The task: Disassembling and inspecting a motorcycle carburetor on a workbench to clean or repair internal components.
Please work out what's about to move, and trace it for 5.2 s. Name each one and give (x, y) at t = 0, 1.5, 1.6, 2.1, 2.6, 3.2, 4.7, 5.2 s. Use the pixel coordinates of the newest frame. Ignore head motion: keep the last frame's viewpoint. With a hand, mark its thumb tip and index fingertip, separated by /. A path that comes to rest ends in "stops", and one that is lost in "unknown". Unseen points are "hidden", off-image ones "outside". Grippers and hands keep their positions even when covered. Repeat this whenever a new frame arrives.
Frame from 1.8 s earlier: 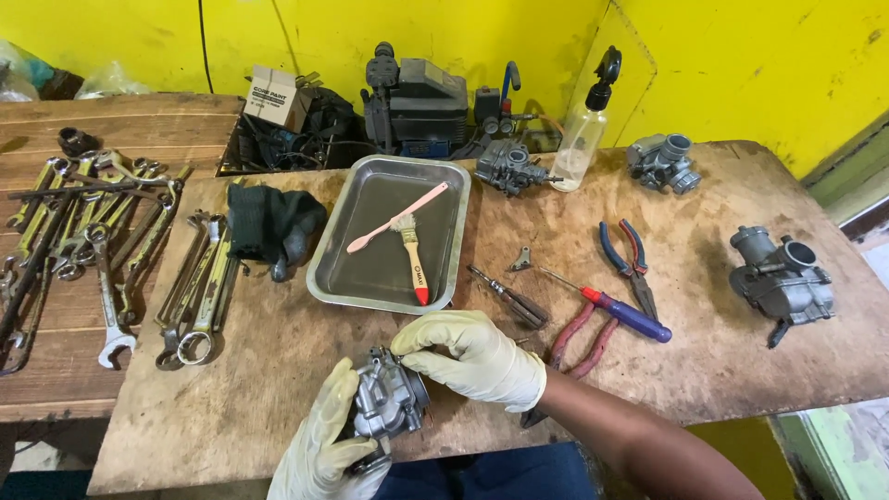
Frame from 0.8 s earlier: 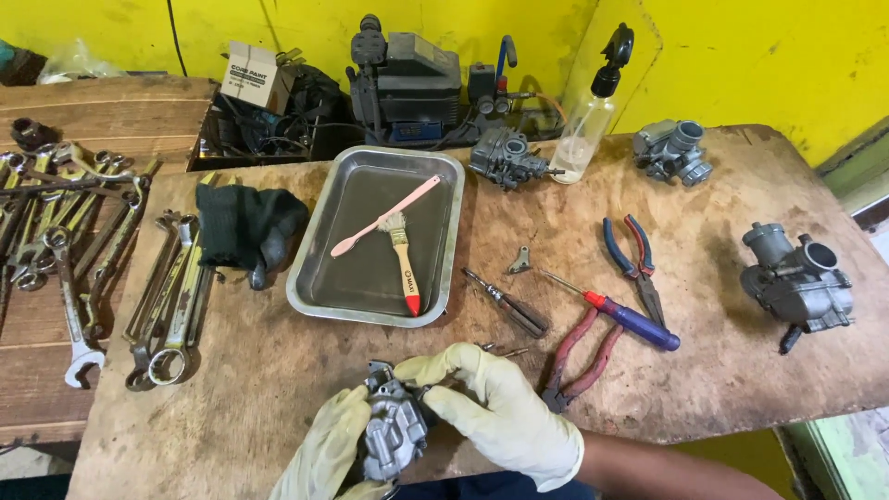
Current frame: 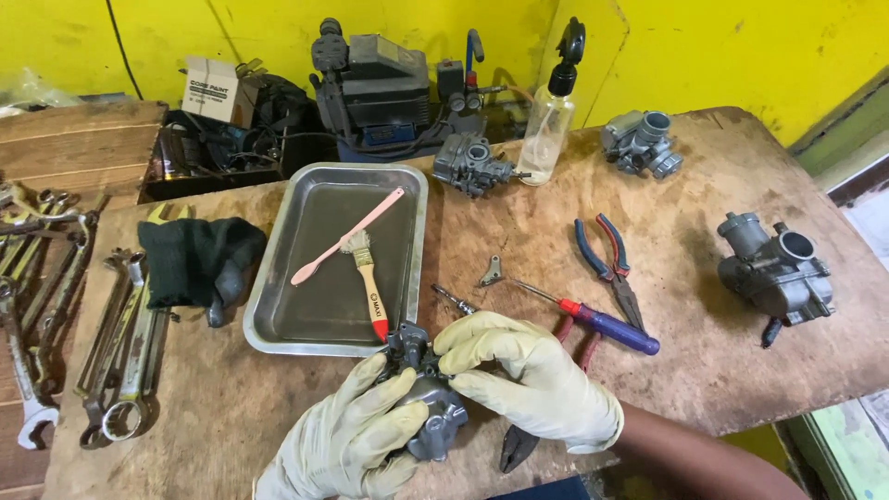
grey metal carburetor: (424, 400) (408, 405) (407, 410) (380, 395) (357, 409) (350, 417) (329, 447) (322, 463)
left hand: (412, 454)/(419, 416) (392, 445)/(392, 424) (387, 450)/(383, 411) (383, 436)/(360, 445) (338, 459)/(343, 477) (359, 443)/(326, 466) (391, 442)/(289, 412) (380, 453)/(293, 389)
right hand: (454, 380)/(450, 374) (411, 352)/(392, 358) (405, 356)/(386, 354) (477, 288)/(462, 275) (453, 368)/(458, 366) (455, 369)/(447, 369) (311, 421)/(320, 429) (312, 421)/(331, 408)

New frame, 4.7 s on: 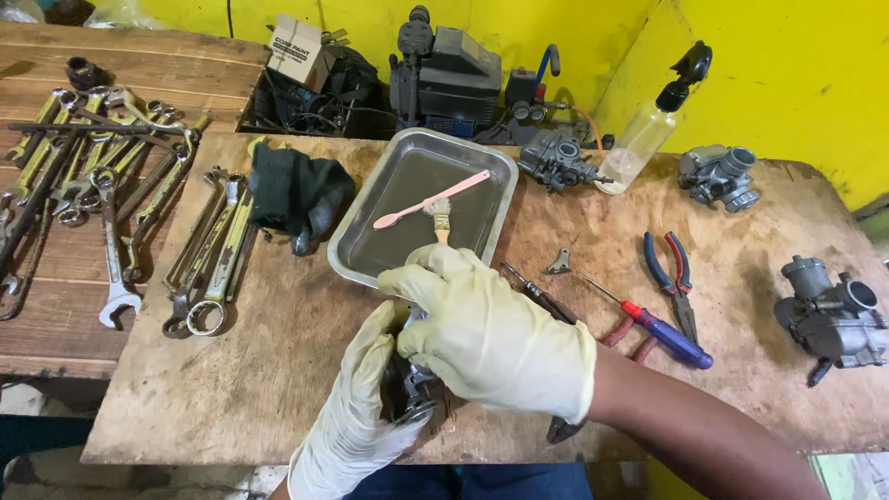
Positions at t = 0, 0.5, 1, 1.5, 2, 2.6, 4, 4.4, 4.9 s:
grey metal carburetor: (413, 372) (404, 384) (406, 391) (411, 384) (410, 377) (409, 382) (411, 373) (423, 375) (421, 371)
left hand: (451, 389)/(381, 334) (450, 392)/(391, 312) (447, 390)/(377, 347) (437, 377)/(377, 337) (442, 378)/(375, 345) (442, 380)/(376, 350) (452, 393)/(360, 334) (463, 389)/(401, 333) (465, 435)/(392, 308)
right hand: (412, 340)/(416, 350) (405, 344)/(419, 338) (402, 348)/(423, 340) (408, 356)/(416, 347) (427, 379)/(402, 362) (419, 378)/(394, 369) (428, 370)/(423, 338) (431, 374)/(420, 336) (429, 382)/(430, 322)

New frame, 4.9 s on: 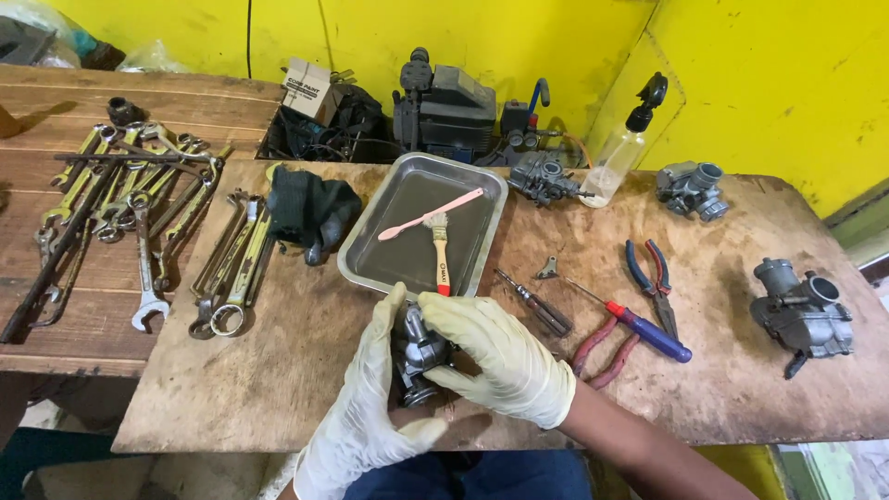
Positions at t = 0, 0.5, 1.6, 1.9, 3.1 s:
grey metal carburetor: (420, 356) (425, 339) (477, 334) stops
brown-handled screwdriver: (536, 306) (536, 306) (584, 282) (568, 304) hidden
left hand: (458, 412)/(393, 298) (444, 358)/(423, 296) (491, 359)/(475, 296) (494, 362)/(476, 295) (496, 360)/(489, 298)
right hand: (427, 369)/(426, 311) (456, 370)/(459, 305) (606, 288)/(608, 239) (592, 300)/(583, 250) (509, 336)/(491, 302)

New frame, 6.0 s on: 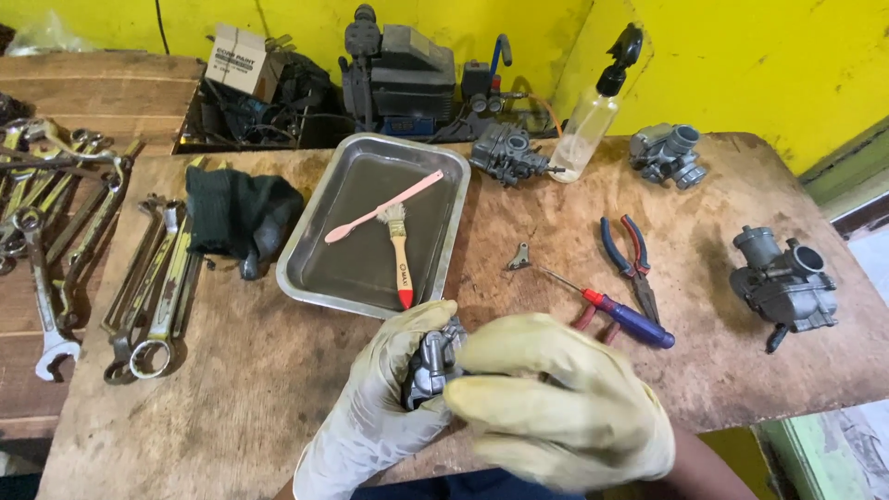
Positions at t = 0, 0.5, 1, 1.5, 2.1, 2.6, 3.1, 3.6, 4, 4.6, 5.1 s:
left hand: (462, 400)/(443, 315) (466, 389)/(450, 313) (462, 390)/(440, 315) (461, 383)/(439, 313) stops
right hand: (467, 425)/(469, 385) (458, 406)/(466, 366) (466, 387)/(459, 354) (471, 387)/(465, 350) (477, 386)/(476, 351) (469, 389)/(470, 342) (473, 388)/(472, 345) (468, 387)/(472, 362) (480, 390)/(456, 348) (471, 392)/(467, 353) (490, 392)/(462, 346)

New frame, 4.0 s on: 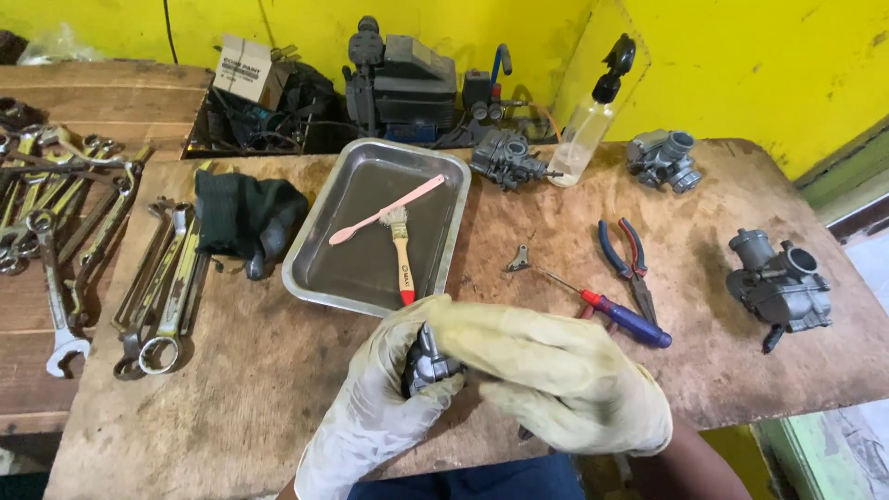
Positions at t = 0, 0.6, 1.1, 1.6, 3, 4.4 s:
right hand: (477, 384)/(453, 342) (468, 387)/(464, 348) (486, 386)/(459, 341) (474, 375)/(454, 334) (476, 384)/(462, 340) (469, 371)/(461, 323)

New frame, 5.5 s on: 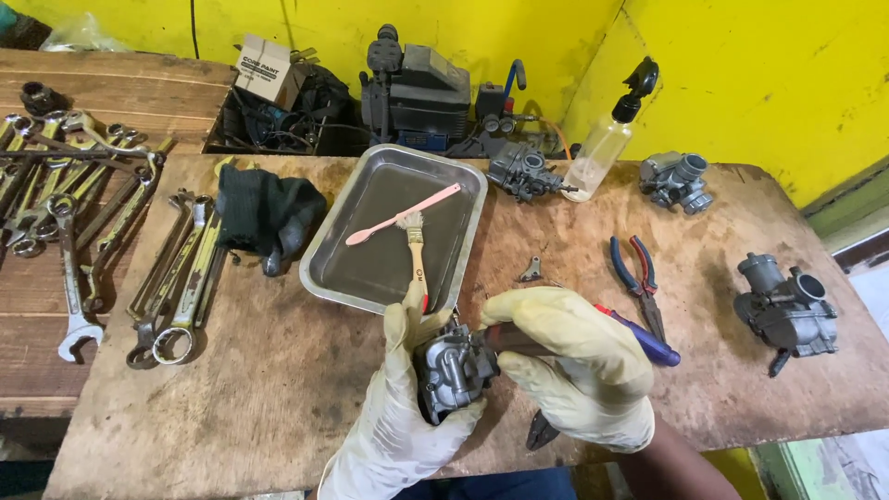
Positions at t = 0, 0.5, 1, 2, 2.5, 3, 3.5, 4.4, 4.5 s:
grey metal carburetor: (453, 372) (453, 379) (489, 405) (489, 407) (476, 400) (461, 397) (464, 402) (449, 383) (446, 381)
brown-handled screwdriver: (511, 339) (509, 336) (558, 350) (553, 383) (528, 387) hidden hidden hidden hidden
left hand: (479, 398)/(391, 322) (481, 406)/(388, 325) (500, 437)/(482, 378) (499, 433)/(482, 380) (499, 425)/(469, 364) (493, 419)/(462, 348) (505, 419)/(492, 352) (477, 406)/(441, 333) (480, 405)/(438, 327)
right hand: (501, 360)/(527, 314) (507, 355)/(529, 313) (559, 372)/(589, 326) (568, 416)/(583, 380) (583, 436)/(538, 387) (528, 412)/(500, 378) (519, 393)/(490, 366) (438, 326)/(433, 324) (453, 338)/(437, 293)

